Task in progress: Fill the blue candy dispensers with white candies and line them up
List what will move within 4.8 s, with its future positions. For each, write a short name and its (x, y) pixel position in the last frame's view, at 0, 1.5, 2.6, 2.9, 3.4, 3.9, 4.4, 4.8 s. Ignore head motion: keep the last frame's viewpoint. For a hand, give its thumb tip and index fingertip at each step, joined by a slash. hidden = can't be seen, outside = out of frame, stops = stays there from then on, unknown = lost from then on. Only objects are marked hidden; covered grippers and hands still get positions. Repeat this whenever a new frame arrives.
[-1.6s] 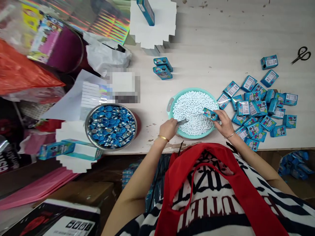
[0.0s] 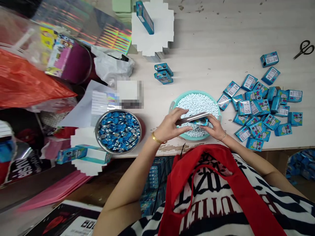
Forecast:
metal scoop: (193, 118) (182, 119) (194, 124) (196, 123) (196, 121) (197, 123) (189, 122) (196, 120)
blue candy dispenser: (201, 121) (164, 83) stops
blue candy dispenser: (232, 89) (231, 90) (212, 142) (224, 132) (213, 118) (205, 121) (217, 114) (219, 113)
left hand: (193, 128)/(190, 114) (181, 123)/(180, 121) (195, 125)/(195, 123) (194, 125)/(193, 123) (192, 127)/(191, 124) (188, 126)/(189, 125) (187, 125)/(187, 124) (192, 124)/(191, 121)
right hand: (200, 127)/(200, 117) (231, 89)/(238, 86) (217, 157)/(208, 142) (225, 138)/(220, 133) (216, 123)/(214, 116) (211, 125)/(206, 117) (216, 119)/(219, 112) (217, 118)/(220, 111)

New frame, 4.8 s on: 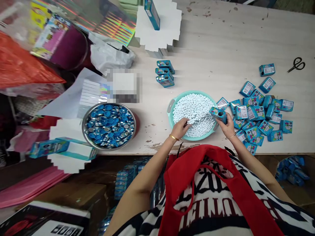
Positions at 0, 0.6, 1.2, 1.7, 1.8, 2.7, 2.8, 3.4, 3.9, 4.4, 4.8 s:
metal scoop: (195, 121) (199, 122) (186, 122) (195, 120) (195, 121) (180, 121) (185, 122) (194, 122) (201, 122) (200, 122) (196, 99)
blue candy dispenser: (219, 115) (206, 120) (215, 116) (218, 117) (216, 117) (211, 118) (216, 117) (215, 117) (206, 120) (203, 122) (190, 103)
left hand: (190, 124)/(190, 121) (190, 124)/(191, 123) (182, 125)/(183, 124) (189, 124)/(189, 121) (189, 125)/(189, 121) (176, 126)/(175, 124) (183, 125)/(183, 124) (188, 126)/(188, 123) (191, 125)/(192, 125) (194, 129)/(196, 119) (188, 105)/(189, 98)
right hand: (217, 120)/(220, 113) (211, 125)/(207, 117) (217, 121)/(217, 114) (218, 121)/(220, 114) (218, 122)/(218, 115) (215, 123)/(213, 116) (217, 121)/(218, 114) (217, 122)/(217, 115) (211, 125)/(208, 118) (207, 127)/(205, 119) (224, 104)/(227, 99)

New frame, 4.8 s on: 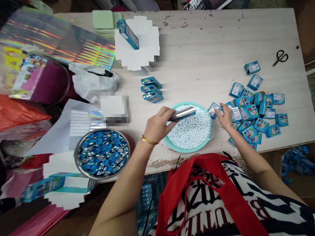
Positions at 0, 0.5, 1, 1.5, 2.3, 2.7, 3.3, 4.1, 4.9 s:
metal scoop: (183, 113) (157, 103) (168, 124) (176, 150) (186, 134) (183, 136) (188, 136) (184, 131) (187, 134)
blue candy dispenser: (178, 117) (156, 108) (154, 103) stops
blue candy dispenser: (214, 110) (212, 108) (225, 113) (225, 135) (217, 133) (206, 128) (196, 131) (190, 125) (198, 128)
left hand: (176, 120)/(176, 112) (154, 110)/(153, 107) (164, 129)/(164, 126) (174, 155)/(174, 151) (188, 135)/(188, 132) (179, 142)/(179, 136) (178, 141)/(180, 140) (184, 134)/(185, 130) (181, 140)/(180, 136)
right hand: (214, 111)/(217, 104) (209, 115)/(216, 102) (241, 105)/(217, 107) (237, 136)/(225, 124) (219, 138)/(220, 130) (210, 134)/(209, 127) (203, 135)/(199, 129) (192, 128)/(193, 122) (203, 132)/(199, 125)

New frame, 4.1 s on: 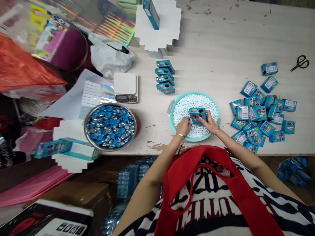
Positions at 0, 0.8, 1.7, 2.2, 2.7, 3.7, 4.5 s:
metal scoop: (190, 121) (196, 122) (192, 122) (196, 122) (199, 122) (196, 123) (204, 118)
blue candy dispenser: (198, 115) (205, 118) (218, 115) (210, 118) (203, 119) (213, 117) (202, 124)
left hand: (189, 124)/(190, 120) (189, 126)/(188, 123) (192, 125)/(194, 122) (189, 126)/(189, 121) (188, 124)/(189, 126) (189, 127)/(189, 123) (198, 131)/(200, 117)
right hand: (200, 118)/(201, 112) (210, 124)/(208, 117) (218, 121)/(221, 114) (215, 123)/(214, 116) (209, 124)/(208, 117) (217, 123)/(217, 116) (204, 129)/(204, 121)

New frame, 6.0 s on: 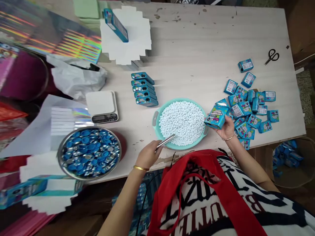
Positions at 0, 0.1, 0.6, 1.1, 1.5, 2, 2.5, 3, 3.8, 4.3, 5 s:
metal scoop: (166, 141) (169, 145) (180, 134) (182, 130) (180, 132) (185, 131) (176, 129) (181, 130) (169, 128) (182, 127) (186, 130)
blue candy dispenser: (216, 117) (216, 119) (210, 137) (207, 127) (196, 126) (191, 128) (203, 120) (201, 121) (196, 123) (205, 119) (193, 125)
left hand: (163, 146)/(164, 143) (166, 149)/(166, 147) (181, 135)/(181, 131) (180, 134)/(178, 128) (174, 138)/(176, 132) (177, 135)/(176, 132) (175, 133)/(175, 132) (174, 136)/(174, 132) (164, 136)/(163, 133) (184, 129)/(185, 126) (176, 135)/(178, 130)
right hand: (225, 115)/(217, 110) (227, 115)/(215, 112) (214, 137)/(210, 126) (208, 132)/(210, 121) (203, 130)/(198, 122) (199, 131)/(193, 125) (206, 126)/(206, 118) (206, 126)/(205, 119) (203, 128)/(199, 121) (209, 125)/(209, 117) (201, 129)/(196, 123)

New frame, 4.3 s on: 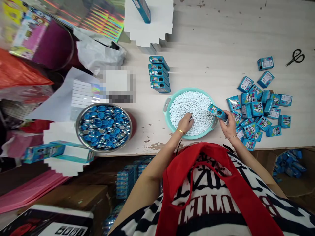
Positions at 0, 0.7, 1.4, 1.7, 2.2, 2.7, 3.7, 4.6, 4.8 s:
metal scoop: (191, 117) (199, 119) (190, 121) (194, 119) (197, 119) (204, 116) (161, 87) (190, 120) (193, 119)
blue candy dispenser: (218, 112) (204, 117) (217, 113) (217, 114) (205, 116) (204, 122) (161, 93) stops
blue candy dispenser: (237, 117) (237, 117) (237, 117) (237, 117) (237, 117) (237, 117) (234, 115) (221, 122) (218, 119)
left hand: (193, 120)/(194, 117) (190, 122)/(191, 118) (189, 124)/(190, 123) (189, 123)/(189, 121) (189, 123)/(191, 118) (198, 128)/(200, 113) (159, 97)/(156, 88) (191, 122)/(193, 118) (189, 124)/(189, 120)
right hand: (220, 118)/(221, 111) (211, 122)/(208, 114) (220, 119)/(221, 112) (220, 120)/(221, 113) (211, 122)/(208, 114) (205, 127)/(203, 119) (228, 118)/(241, 111) (221, 123)/(224, 117) (217, 124)/(221, 117)

